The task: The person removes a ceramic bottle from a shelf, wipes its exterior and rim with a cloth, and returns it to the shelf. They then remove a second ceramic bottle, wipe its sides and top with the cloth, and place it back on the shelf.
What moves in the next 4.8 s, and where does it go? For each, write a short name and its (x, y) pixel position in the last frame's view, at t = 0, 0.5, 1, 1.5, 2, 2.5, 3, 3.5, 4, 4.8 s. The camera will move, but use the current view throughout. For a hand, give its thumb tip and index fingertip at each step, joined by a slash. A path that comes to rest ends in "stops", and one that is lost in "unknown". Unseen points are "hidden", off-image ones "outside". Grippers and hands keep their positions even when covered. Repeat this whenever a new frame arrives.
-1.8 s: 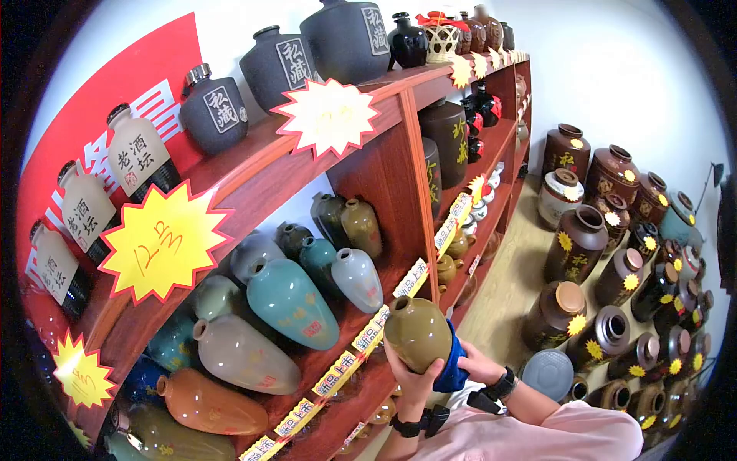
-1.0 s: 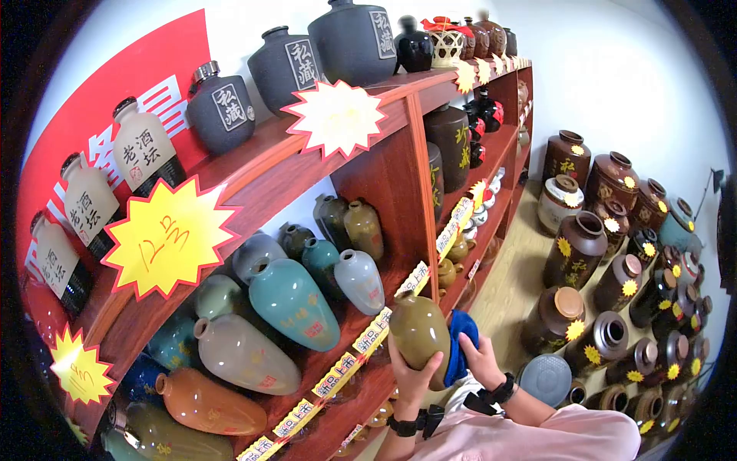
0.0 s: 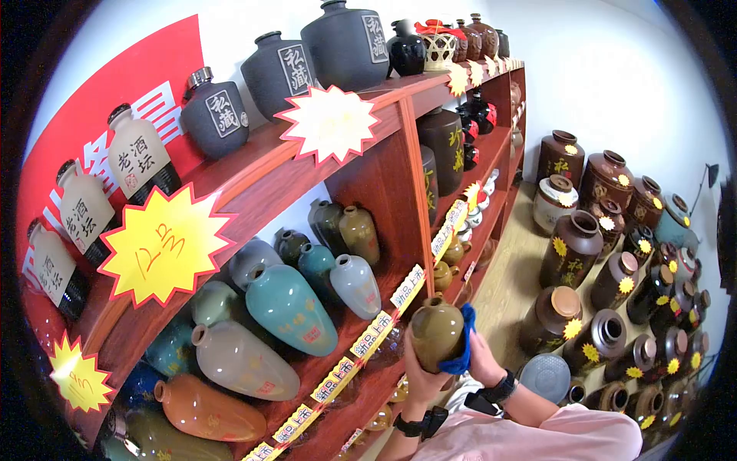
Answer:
olive-brown glazed ceramic bottle: (438, 335) (409, 343) (405, 341) (430, 334) (468, 348) (440, 337) (401, 343) (403, 341) (443, 342) (419, 339)
blue cloth with white tag: (463, 343) (452, 351) (443, 357) (457, 335) (473, 310) (470, 342) (447, 370) (451, 361) (469, 325) (460, 357)
left hand: (462, 362)/(415, 323) (424, 359)/(383, 336) (416, 356)/(379, 345) (441, 356)/(410, 326) (478, 376)/(451, 327) (460, 363)/(412, 327) (416, 365)/(369, 347) (414, 356)/(384, 342) (461, 365)/(426, 332) (438, 360)/(403, 339)
right hand: (466, 329)/(453, 321) (455, 333)/(442, 338) (456, 352)/(438, 326) (444, 351)/(463, 305) (469, 316)/(465, 295) (465, 341)/(457, 324) (443, 365)/(432, 352) (446, 362)/(440, 342) (464, 330)/(461, 302) (453, 363)/(446, 338)

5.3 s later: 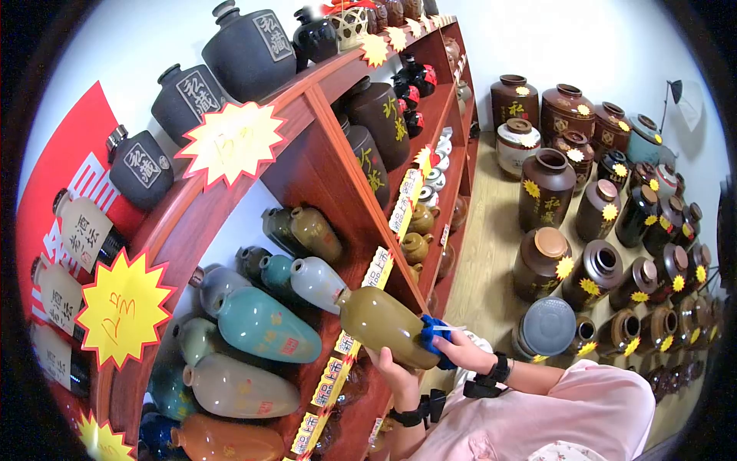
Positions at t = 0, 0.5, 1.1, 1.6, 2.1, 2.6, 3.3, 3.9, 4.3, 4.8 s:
olive-brown glazed ceramic bottle: (386, 326) (391, 324) (417, 325) (436, 331) (432, 335) (399, 323) (381, 321) (404, 316) (424, 334) (404, 325)
blue cloth with white tag: (438, 341) (427, 335) (440, 307) (445, 293) (441, 300) (435, 329) (428, 352) (433, 324) (425, 296) (423, 308)
left hand: (385, 349)/(368, 329) (407, 340)/(371, 330) (435, 346)/(401, 315) (452, 354)/(418, 315) (451, 354)/(415, 318) (427, 343)/(374, 329) (383, 341)/(362, 325) (428, 342)/(385, 319) (440, 356)/(405, 320) (432, 348)/(384, 325)
right hand: (428, 341)/(421, 328) (420, 344)/(418, 306) (432, 313)/(430, 278) (443, 288)/(437, 287) (435, 307)/(431, 287) (423, 336)/(417, 304) (417, 353)/(410, 341) (425, 324)/(420, 289) (417, 294)/(407, 276) (413, 323)/(408, 285)

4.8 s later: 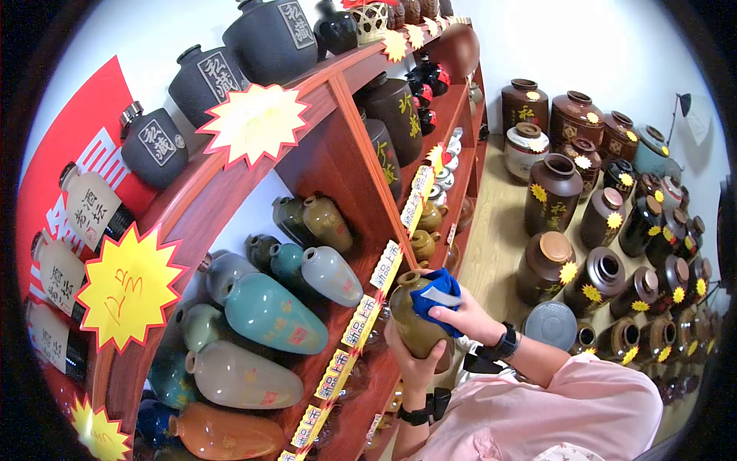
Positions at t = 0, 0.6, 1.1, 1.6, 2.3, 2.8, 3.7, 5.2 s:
olive-brown glazed ceramic bottle: (417, 317) (390, 324) (379, 322) (401, 319) (430, 330) (424, 329) (394, 318) (409, 314)
blue cloth with white tag: (439, 300) (441, 344) (437, 345) (436, 327) (439, 295) (438, 297) (442, 343) (446, 315)
left hand: (444, 342)/(396, 317) (405, 350)/(374, 324) (380, 354)/(366, 326) (426, 343)/(382, 322) (447, 353)/(414, 316) (443, 348)/(406, 315) (403, 339)/(372, 322) (431, 336)/(397, 318)
right hand: (429, 313)/(424, 276) (429, 350)/(423, 338) (423, 355)/(419, 321) (421, 336)/(419, 294) (429, 297)/(427, 292) (434, 293)/(425, 283) (431, 339)/(427, 332) (434, 309)/(427, 305)

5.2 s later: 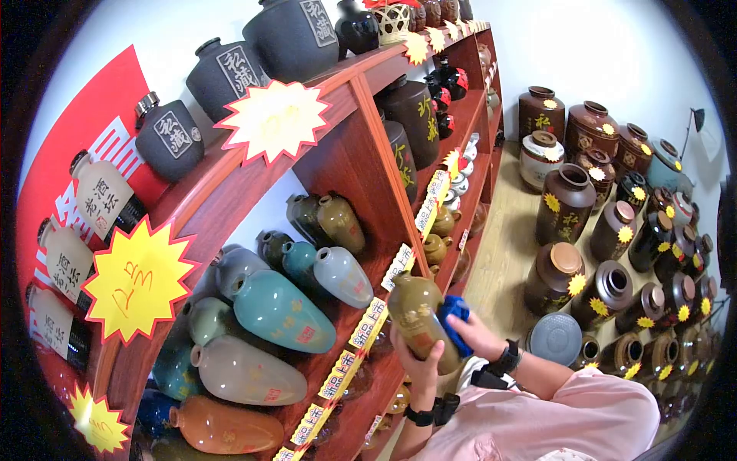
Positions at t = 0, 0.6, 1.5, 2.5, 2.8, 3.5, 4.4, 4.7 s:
olive-brown glazed ceramic bottle: (419, 319) (406, 315) (440, 331) (406, 320) (401, 319) (431, 329) (418, 327) (408, 323)
blue cloth with white tag: (456, 323) (449, 352) (456, 300) (456, 344) (458, 340) (459, 318) (459, 342) (464, 351)
left hand: (440, 343)/(407, 323) (417, 341)/(389, 321) (458, 361)/(424, 324) (433, 346)/(394, 324) (428, 344)/(390, 323) (457, 360)/(417, 318) (441, 348)/(408, 325) (417, 348)/(400, 325)
right hand: (445, 316)/(438, 311) (437, 354)/(434, 341) (446, 300)/(439, 287) (447, 332)/(438, 328) (442, 343)/(441, 318) (446, 326)/(435, 287) (446, 345)/(439, 329) (449, 353)/(445, 334)

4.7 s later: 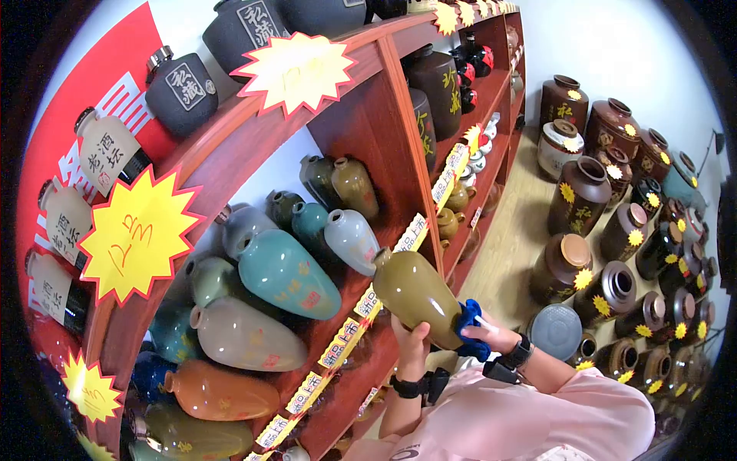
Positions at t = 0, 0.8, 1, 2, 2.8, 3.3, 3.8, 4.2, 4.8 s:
olive-brown glazed ceramic bottle: (418, 295) (422, 282) (429, 286) (426, 296) (409, 287) (423, 289) (438, 302) (431, 306) (420, 281)
blue cloth with white tag: (472, 331) (462, 312) (464, 313) (459, 305) (461, 314) (458, 305) (462, 292) (455, 291) (454, 320)
left hand: (426, 323)/(409, 297) (440, 306)/(407, 277) (445, 315)/(412, 279) (438, 321)/(411, 296) (420, 307)/(401, 287) (438, 317)/(405, 288) (458, 337)/(424, 286) (448, 332)/(420, 291) (414, 298)/(406, 278)
right hand: (457, 331)/(454, 311) (448, 318)/(450, 273) (447, 322)/(444, 269) (444, 318)/(439, 280) (450, 317)/(449, 284) (442, 312)/(448, 266) (447, 298)/(443, 260) (443, 289)/(438, 260) (445, 340)/(449, 286)

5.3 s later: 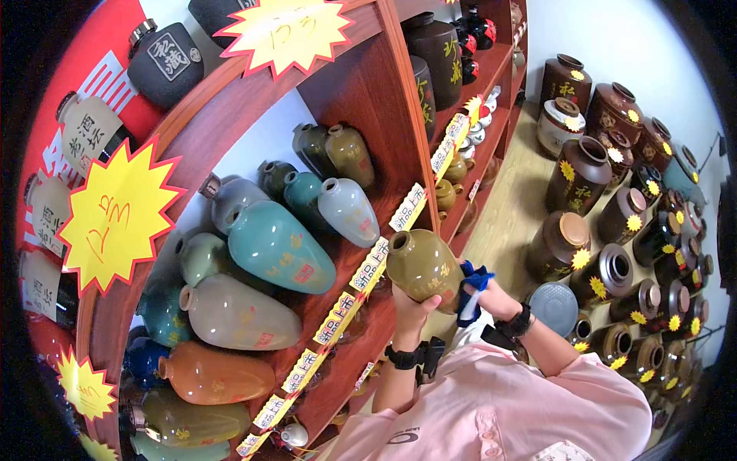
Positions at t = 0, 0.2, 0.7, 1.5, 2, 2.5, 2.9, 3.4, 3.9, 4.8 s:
olive-brown glazed ceramic bottle: (424, 269) (422, 267) (431, 249) (400, 173) (377, 165) (373, 178) stops
blue cloth with white tag: (472, 288) (469, 296) (474, 273) (461, 207) (477, 195) (480, 192) (476, 194) stops
left hand: (436, 293)/(416, 262) (433, 292)/(411, 260) (414, 224)/(394, 190) (402, 134)/(386, 127) (382, 124)/(363, 123) (376, 140)/(357, 141) (373, 139)/(355, 146) (375, 136)/(356, 144) (381, 136)/(356, 145) (342, 134)/(321, 137)
right hand: (457, 287)/(450, 262) (464, 297)/(447, 271) (457, 289)/(446, 251) (455, 213)/(436, 193) (471, 199)/(452, 186) (472, 193)/(456, 185) (469, 194)/(454, 189) stops

